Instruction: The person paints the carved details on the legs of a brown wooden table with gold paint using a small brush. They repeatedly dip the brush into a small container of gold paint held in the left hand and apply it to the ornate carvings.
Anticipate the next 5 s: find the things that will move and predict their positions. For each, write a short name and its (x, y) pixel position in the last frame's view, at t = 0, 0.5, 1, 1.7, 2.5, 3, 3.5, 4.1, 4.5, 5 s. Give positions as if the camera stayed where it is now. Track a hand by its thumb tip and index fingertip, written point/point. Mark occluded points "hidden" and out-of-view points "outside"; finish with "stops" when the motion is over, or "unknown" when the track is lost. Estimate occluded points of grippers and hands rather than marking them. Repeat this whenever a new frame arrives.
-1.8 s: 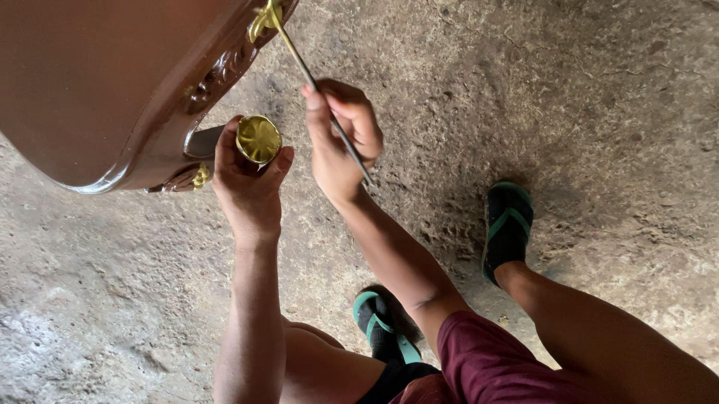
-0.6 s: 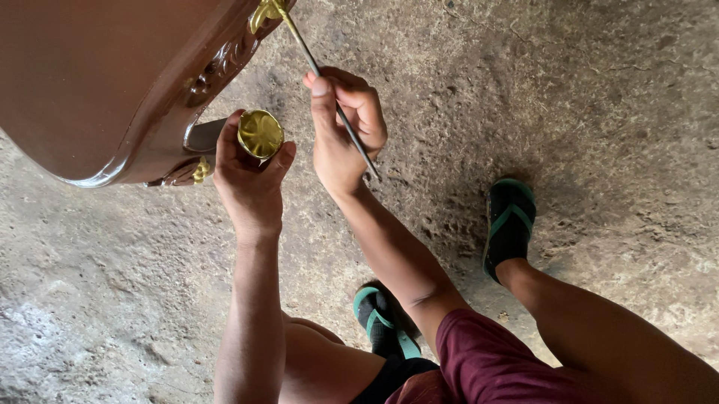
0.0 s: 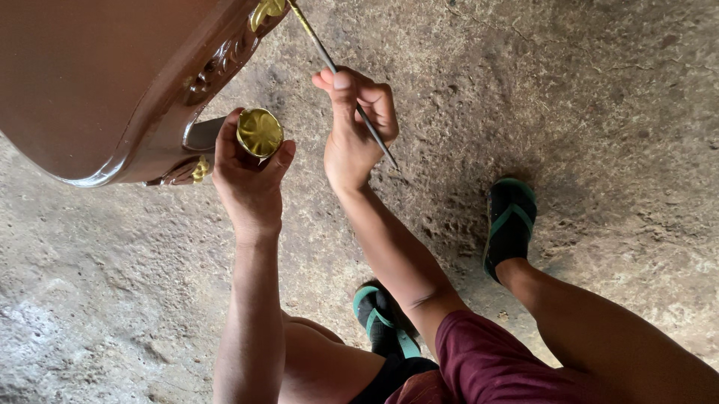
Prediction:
small container of gold paint: (258, 134) (259, 134) (259, 134) (258, 134) (281, 125) (300, 183) (303, 203) (313, 196) stops
thin gray paintbrush: (338, 77) (334, 80) (337, 79) (330, 87) (320, 179) (456, 89) (399, 23) (394, 163) (351, 196) (354, 175)
left hand: (292, 145)/(245, 110) (292, 145)/(245, 111) (293, 146)/(245, 112) (291, 145)/(245, 112) (309, 134)/(266, 102) (321, 191)/(285, 155) (322, 216)/(289, 182) (333, 206)/(297, 172) stops
right hand: (341, 81)/(337, 84) (335, 82)/(331, 82) (339, 82)/(334, 84) (324, 89)/(328, 89) (320, 194)/(325, 186) (436, 93)/(453, 71) (395, 19)/(410, 19) (378, 174)/(379, 157) (334, 197)/(328, 193) (340, 184)/(336, 178)

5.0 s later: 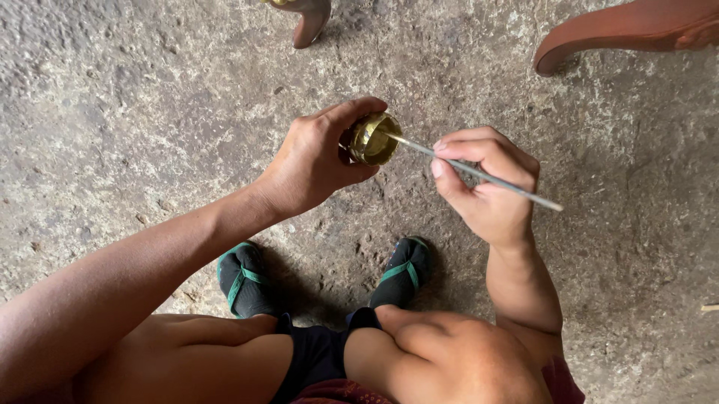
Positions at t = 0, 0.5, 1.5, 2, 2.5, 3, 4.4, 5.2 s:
small container of gold paint: (372, 139) (372, 136) (372, 135) (369, 134) (369, 135) (366, 136) (353, 128) (355, 134)
thin gray paintbrush: (466, 168) (540, 157) (587, 86) (585, 87) (581, 92) (581, 94) (582, 119) (553, 88)
left hand: (378, 166)/(382, 103) (379, 170)/(381, 102) (375, 166)/(378, 105) (373, 166)/(375, 104) (372, 166)/(375, 104) (369, 166)/(372, 103) (361, 162)/(359, 95) (361, 167)/(360, 103)
right hand: (434, 161)/(447, 155) (538, 157)/(548, 148) (576, 80)/(595, 79) (572, 79)/(589, 82) (568, 78)/(586, 84) (571, 80)/(590, 83) (570, 116)/(590, 114) (540, 83)/(559, 91)

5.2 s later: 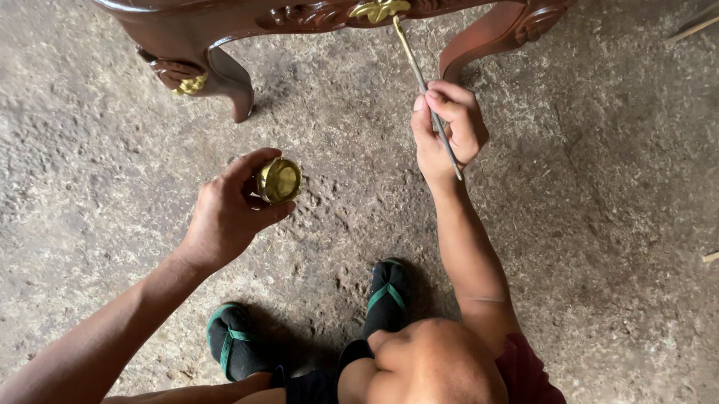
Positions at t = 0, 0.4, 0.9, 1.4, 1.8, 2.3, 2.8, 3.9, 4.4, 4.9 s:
thin gray paintbrush: (428, 98) (427, 91) (430, 94) (450, 89) (460, 81) (465, 77) (469, 80) (346, 204) (381, 173) (429, 116)
right hand: (419, 97)/(431, 99) (419, 91)/(431, 94) (423, 94)/(434, 96) (451, 83)/(455, 97) (462, 76)/(464, 92) (473, 71)/(468, 87) (477, 75)/(474, 86) (325, 195)/(331, 190) (363, 172)/(370, 169) (426, 121)/(439, 122)

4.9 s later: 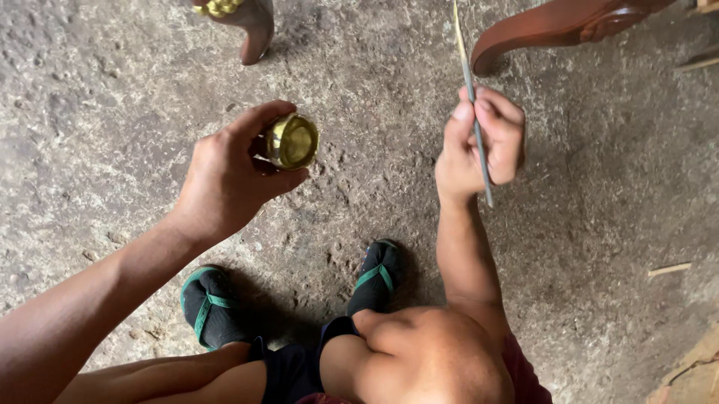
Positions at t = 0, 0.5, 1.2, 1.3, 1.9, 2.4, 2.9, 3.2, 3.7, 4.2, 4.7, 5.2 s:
small container of gold paint: (291, 141) (284, 144) (280, 144) (279, 145) (278, 146) (272, 146) (278, 146) (278, 147) (278, 147) (274, 145) (271, 143) (289, 141)
thin gray paintbrush: (471, 99) (471, 79) (462, 78) (461, 83) (459, 85) (487, 94) (506, 74) (507, 64) (514, 64) (464, 96) (454, 117) (374, 183)
left hand: (302, 172)/(289, 107) (298, 174)/(283, 111) (292, 174)/(279, 111) (292, 174)/(278, 111) (289, 177)/(275, 113) (286, 175)/(272, 114) (291, 177)/(278, 113) (290, 178)/(278, 116) (288, 178)/(276, 116) (286, 175)/(273, 114) (288, 169)/(276, 105) (303, 167)/(293, 105)
right hand: (467, 104)/(480, 108) (463, 69)/(475, 73) (454, 71)/(465, 75) (454, 75)/(464, 78) (451, 74)/(464, 76) (479, 94)/(491, 89) (509, 64)/(507, 70) (505, 54)/(504, 55) (509, 49)/(509, 49) (455, 78)/(469, 79) (440, 117)/(459, 112) (352, 169)/(358, 167)

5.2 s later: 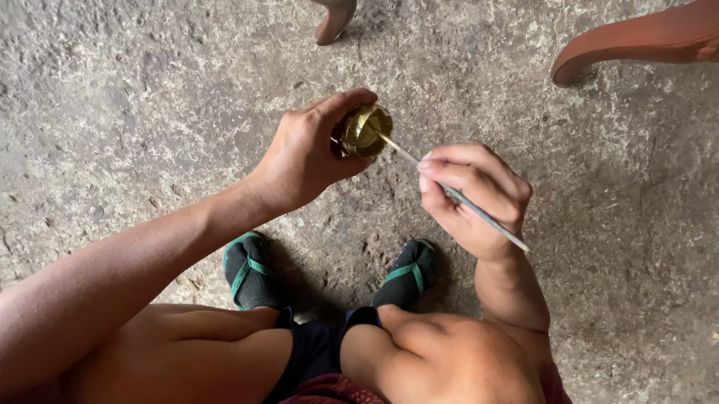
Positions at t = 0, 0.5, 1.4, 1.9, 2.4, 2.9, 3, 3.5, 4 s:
small container of gold paint: (363, 130) (361, 131) (347, 122) (341, 123) (336, 123) stops
thin gray paintbrush: (444, 186) (451, 175) (559, 113) (553, 102) (550, 101) (551, 105) (552, 101) (548, 111) (565, 110)
left hand: (371, 158)/(374, 95) (368, 159)/(369, 96) (356, 155)/(350, 92) (352, 154)/(347, 94) (346, 156)/(339, 93) stops
right hand: (423, 168)/(430, 167) (424, 157)/(430, 157) (546, 110)/(571, 119) (544, 96)/(567, 105) (541, 94)/(561, 105) (544, 91)/(563, 103) (544, 91)/(563, 103) (543, 96)/(561, 110) (563, 97)/(567, 114)

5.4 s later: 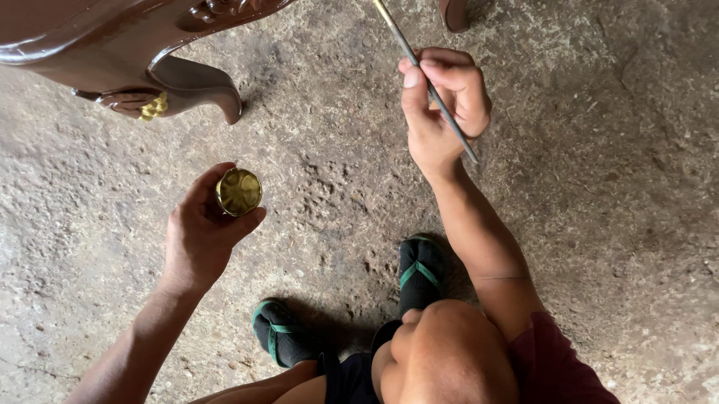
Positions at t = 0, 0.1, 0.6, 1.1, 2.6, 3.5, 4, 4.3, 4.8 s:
small container of gold paint: (238, 192) (237, 191) (236, 191) (237, 193) (260, 183) (265, 182) (269, 174) (277, 171) (272, 180)
thin gray paintbrush: (420, 72) (410, 75) (392, 67) (391, 69) (461, 118) (451, 150) (428, 146) (412, 165) (379, 208)
left hand: (259, 213)/(229, 168) (258, 214)/(229, 167) (257, 214)/(230, 167) (257, 215)/(230, 169) (276, 207)/(253, 157) (285, 209)/(263, 154) (288, 206)/(266, 148) (300, 201)/(275, 142) (290, 208)/(260, 148)
right hand: (413, 72)/(427, 72) (401, 75)/(414, 77) (382, 66)/(394, 68) (383, 67)/(397, 73) (445, 114)/(457, 103) (441, 151)/(446, 139) (418, 151)/(424, 136) (397, 166)/(406, 150) (352, 205)/(363, 188)

